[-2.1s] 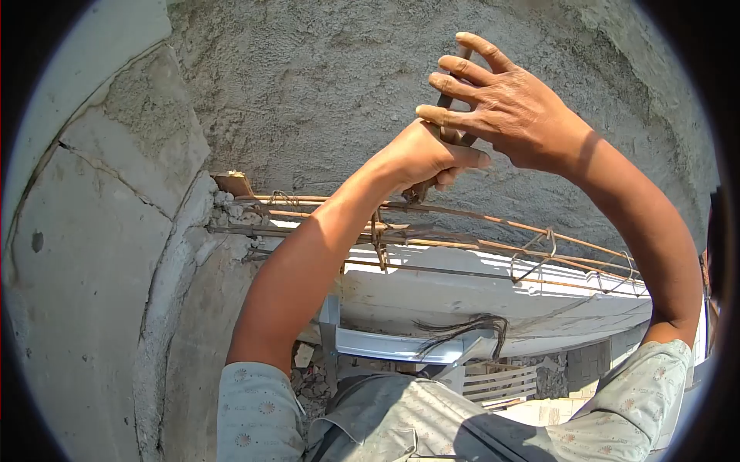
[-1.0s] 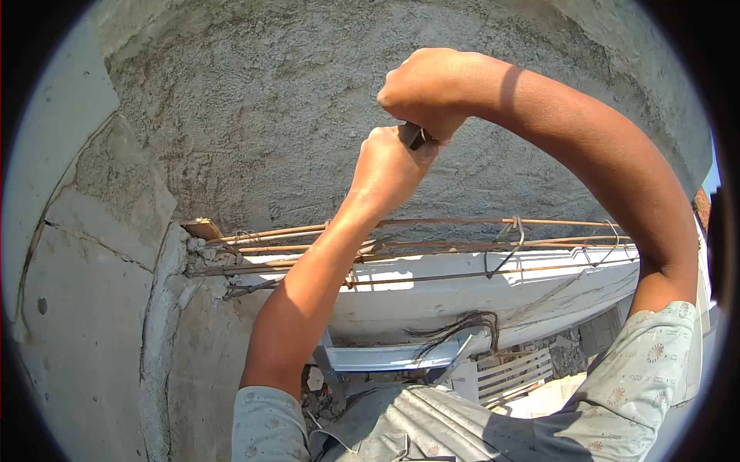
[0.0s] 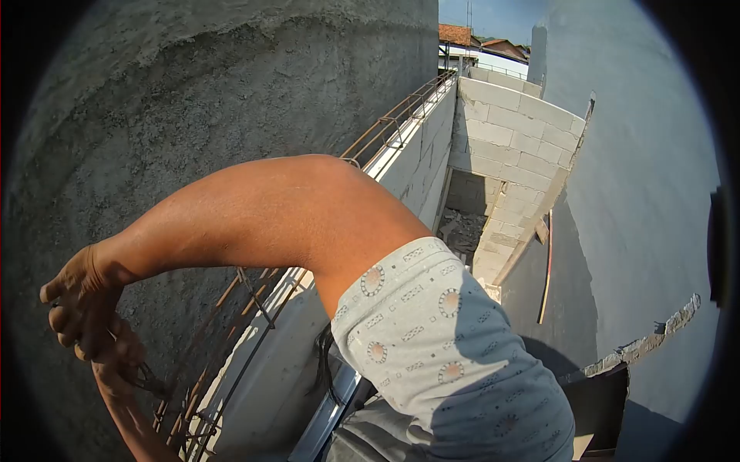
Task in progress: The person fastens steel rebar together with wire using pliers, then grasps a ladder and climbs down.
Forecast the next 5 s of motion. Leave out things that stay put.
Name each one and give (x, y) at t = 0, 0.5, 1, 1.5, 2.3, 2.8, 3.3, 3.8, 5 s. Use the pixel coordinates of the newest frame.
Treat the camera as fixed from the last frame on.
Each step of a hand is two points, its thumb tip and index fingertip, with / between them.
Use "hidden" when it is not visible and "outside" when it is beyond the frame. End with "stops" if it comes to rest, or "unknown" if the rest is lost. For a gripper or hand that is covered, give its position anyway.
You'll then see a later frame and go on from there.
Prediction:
steel pliers with yellow bands: (139, 374) (137, 371) (134, 367) (138, 385) (157, 321) (326, 117) (392, 296) (351, 317) (341, 381)
bundle of dark tie wire: (324, 356) (324, 356) (324, 356) (324, 356) (324, 356) (324, 356) (324, 356) (324, 356) (321, 409)
left hand: (113, 338)/(116, 323) (119, 315)/(102, 310) (115, 339)/(117, 338) (132, 351)/(133, 352) (153, 385)/(153, 382) (168, 388)/(163, 382) (172, 391)/(166, 375) (170, 393)/(164, 379) (162, 389)/(166, 397)
right hand: (94, 319)/(86, 347) (109, 324)/(105, 326) (100, 330)/(91, 338) (121, 337)/(105, 328) (160, 266)/(159, 250) (341, 179)/(305, 160) (391, 287)/(370, 262) (354, 338)/(341, 306) (339, 389)/(336, 382)

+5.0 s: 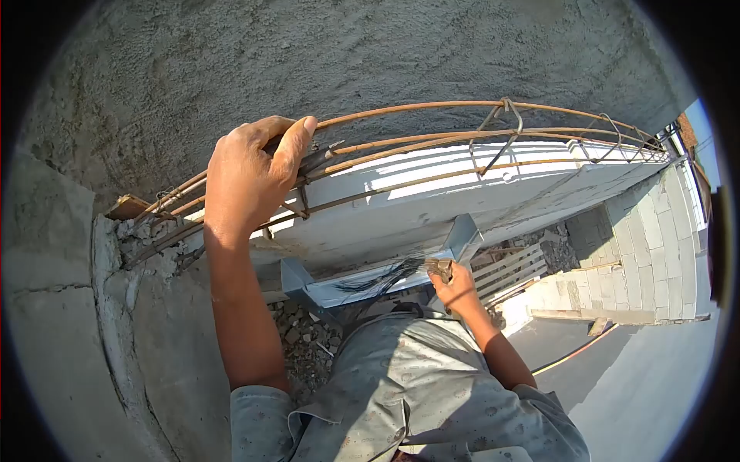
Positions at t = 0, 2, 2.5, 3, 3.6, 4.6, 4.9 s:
steel pliers with yellow bands: (441, 269) (424, 295) (431, 292) (437, 288) (420, 297) (437, 289) (440, 292)
bundle of dark tie wire: (393, 274) (383, 270) (383, 265) (383, 259) (379, 261) (385, 267) (389, 272)
left hand: (312, 121)/(293, 135) (387, 218)/(369, 219) unknown
right hand: (433, 274)/(435, 265) (399, 277)/(403, 270) unknown

